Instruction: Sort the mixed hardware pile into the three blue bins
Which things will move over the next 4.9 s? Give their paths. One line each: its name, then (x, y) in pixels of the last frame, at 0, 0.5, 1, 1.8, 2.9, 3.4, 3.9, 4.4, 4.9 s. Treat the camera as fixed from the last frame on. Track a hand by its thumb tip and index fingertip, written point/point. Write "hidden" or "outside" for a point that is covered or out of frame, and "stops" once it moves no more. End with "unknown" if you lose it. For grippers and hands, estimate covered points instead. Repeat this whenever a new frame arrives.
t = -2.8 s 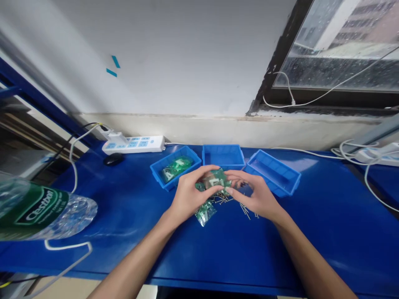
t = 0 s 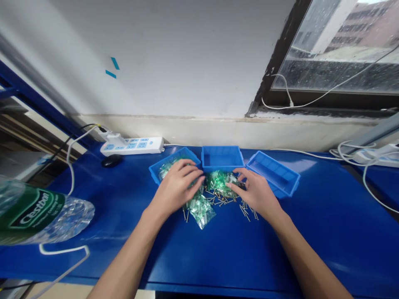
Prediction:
green plastic parts bag: (229, 184) (230, 185) (225, 187) (182, 161) (176, 167) hidden hidden hidden hidden
green plastic parts bag: hidden hidden hidden (193, 192) (215, 183) (179, 162) (176, 168) hidden hidden
green plastic parts bag: (203, 213) (203, 213) (203, 213) (203, 213) (203, 213) (209, 199) (217, 184) (172, 166) (176, 167)
green plastic parts bag: hidden hidden hidden hidden hidden (189, 197) (189, 197) (189, 197) (195, 190)
left hand: (204, 180)/(206, 175) (217, 192)/(220, 179) (219, 187)/(220, 173) (188, 167)/(186, 170) (214, 185)/(217, 179) (196, 173)/(194, 162) (215, 187)/(217, 176) (178, 162)/(182, 155) (202, 189)/(208, 181)
right hand: (231, 184)/(232, 173) (241, 178)/(240, 170) (235, 186)/(235, 176) (236, 177)/(235, 168) (222, 191)/(219, 194) (208, 210)/(209, 194) (226, 184)/(229, 182) (229, 180)/(232, 178) (231, 181)/(231, 178)

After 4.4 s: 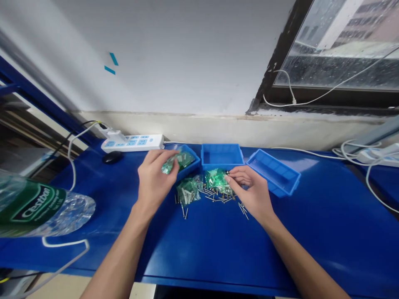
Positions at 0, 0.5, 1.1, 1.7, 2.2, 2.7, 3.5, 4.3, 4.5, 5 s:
green plastic parts bag: (188, 193) (193, 188) (199, 182) (206, 176) (179, 161) (175, 165) (175, 165) hidden hidden hidden
green plastic parts bag: hidden hidden hidden hidden (188, 185) (196, 185) (212, 185) (182, 161) (175, 164) (175, 164)
green plastic parts bag: hidden hidden hidden hidden (196, 181) (196, 181) (196, 181) (196, 181) (196, 178) (194, 171)
left hand: (177, 159)/(181, 153) (201, 186)/(207, 178) (200, 182)/(211, 176) (199, 173)/(203, 170) (185, 168)/(176, 177) (190, 190)/(206, 184) (216, 183)/(216, 167) (188, 168)/(188, 169) (197, 190)/(210, 187) (202, 175)/(210, 167)
right hand: (228, 178)/(231, 176) (230, 179)/(230, 176) (228, 181)/(226, 177) (223, 184)/(222, 180) (228, 178)/(224, 177) (228, 178)/(224, 177) (220, 189)/(218, 188) (226, 181)/(223, 180) (227, 180)/(223, 180) (224, 182)/(222, 176)

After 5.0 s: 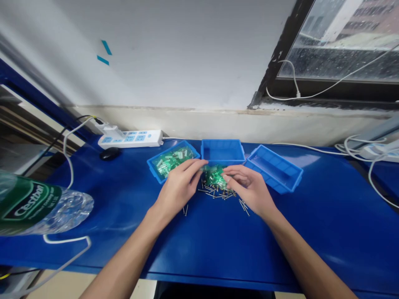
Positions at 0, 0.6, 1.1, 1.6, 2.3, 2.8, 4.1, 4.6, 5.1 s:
green plastic parts bag: (194, 168) (192, 158) (171, 161) (171, 161) (171, 161) hidden hidden hidden hidden
green plastic parts bag: (215, 175) (215, 175) (217, 176) (217, 176) (216, 168) (176, 154) (173, 161) hidden hidden
green plastic parts bag: hidden hidden hidden hidden (218, 181) (218, 181) (219, 174) (181, 154) (171, 162)
left hand: (202, 172)/(210, 164) (194, 163)/(198, 161) (206, 174)/(208, 170) (210, 181)/(219, 171) (209, 170)/(209, 159) (196, 163)/(197, 156) (212, 174)/(215, 169) (192, 163)/(194, 159) (213, 186)/(221, 175)
right hand: (224, 179)/(222, 173) (224, 178)/(223, 175) (223, 181)/(223, 172) (224, 182)/(219, 177) (226, 176)/(222, 170) (227, 174)/(225, 171) (230, 179)/(235, 169) (229, 176)/(230, 169) (230, 175)/(232, 167)

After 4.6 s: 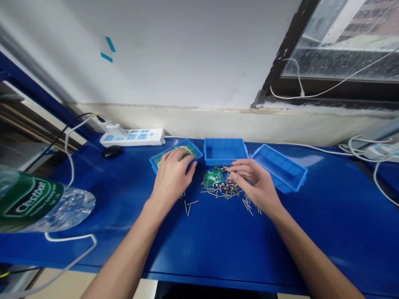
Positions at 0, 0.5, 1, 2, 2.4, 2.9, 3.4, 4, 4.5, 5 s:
green plastic parts bag: (185, 152) (175, 160) (175, 160) hidden hidden hidden hidden hidden hidden hidden
green plastic parts bag: (213, 177) (219, 177) (207, 168) (185, 151) (176, 158) stops
left hand: (194, 162)/(196, 158) (216, 185)/(224, 174) (210, 172)/(221, 166) (188, 155)/(192, 153) (206, 170)/(214, 162) (208, 189)/(216, 173) (213, 207)/(223, 184) (229, 188)/(236, 182) (202, 180)/(209, 176) (201, 181)/(205, 185)
right hand: (233, 175)/(233, 167) (234, 174)/(235, 165) (233, 176)/(233, 163) (235, 171)/(232, 171) (235, 170)/(231, 172) (239, 166)/(234, 170) (238, 166)/(233, 170) (244, 163)/(240, 166) (244, 163)/(239, 167) (239, 166)/(234, 170)

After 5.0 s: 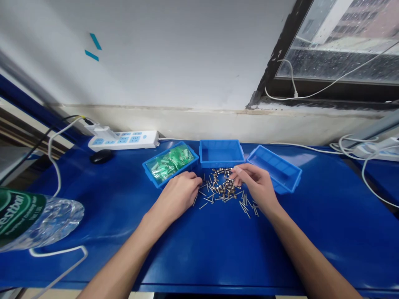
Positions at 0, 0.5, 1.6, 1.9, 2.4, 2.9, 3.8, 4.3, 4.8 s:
short dark screw: hidden (214, 186) (264, 175) (278, 172) stops
thin silver screw: hidden hidden hidden (214, 180) (224, 164) (233, 151) stops
left hand: (198, 185)/(202, 188) (212, 185)/(211, 175) (198, 184)/(209, 175) (212, 179)/(212, 178) (201, 179)/(206, 172) (204, 181)/(212, 173) (191, 206)/(205, 188) (194, 184)/(207, 177) (209, 188)/(213, 179)
right hand: (236, 169)/(231, 173) (220, 191)/(216, 185) (249, 165)/(244, 163) (220, 188)/(220, 180) (227, 174)/(230, 155) (227, 177)/(224, 171) (227, 178)/(229, 155) (227, 178)/(226, 167) (217, 190)/(213, 188)

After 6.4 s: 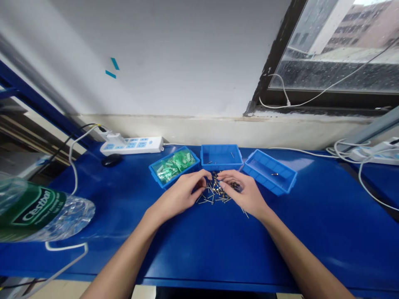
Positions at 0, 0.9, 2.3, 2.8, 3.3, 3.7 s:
left hand: (206, 189)/(213, 182) (197, 198)/(203, 197) (201, 185)/(208, 183) (208, 183)/(210, 185) (204, 189)/(205, 186) (200, 207)/(202, 192)
right hand: (221, 184)/(218, 177) (227, 178)/(226, 161) (228, 177)/(226, 161) (217, 189)/(212, 179) (226, 178)/(228, 155) (227, 177)/(228, 159)

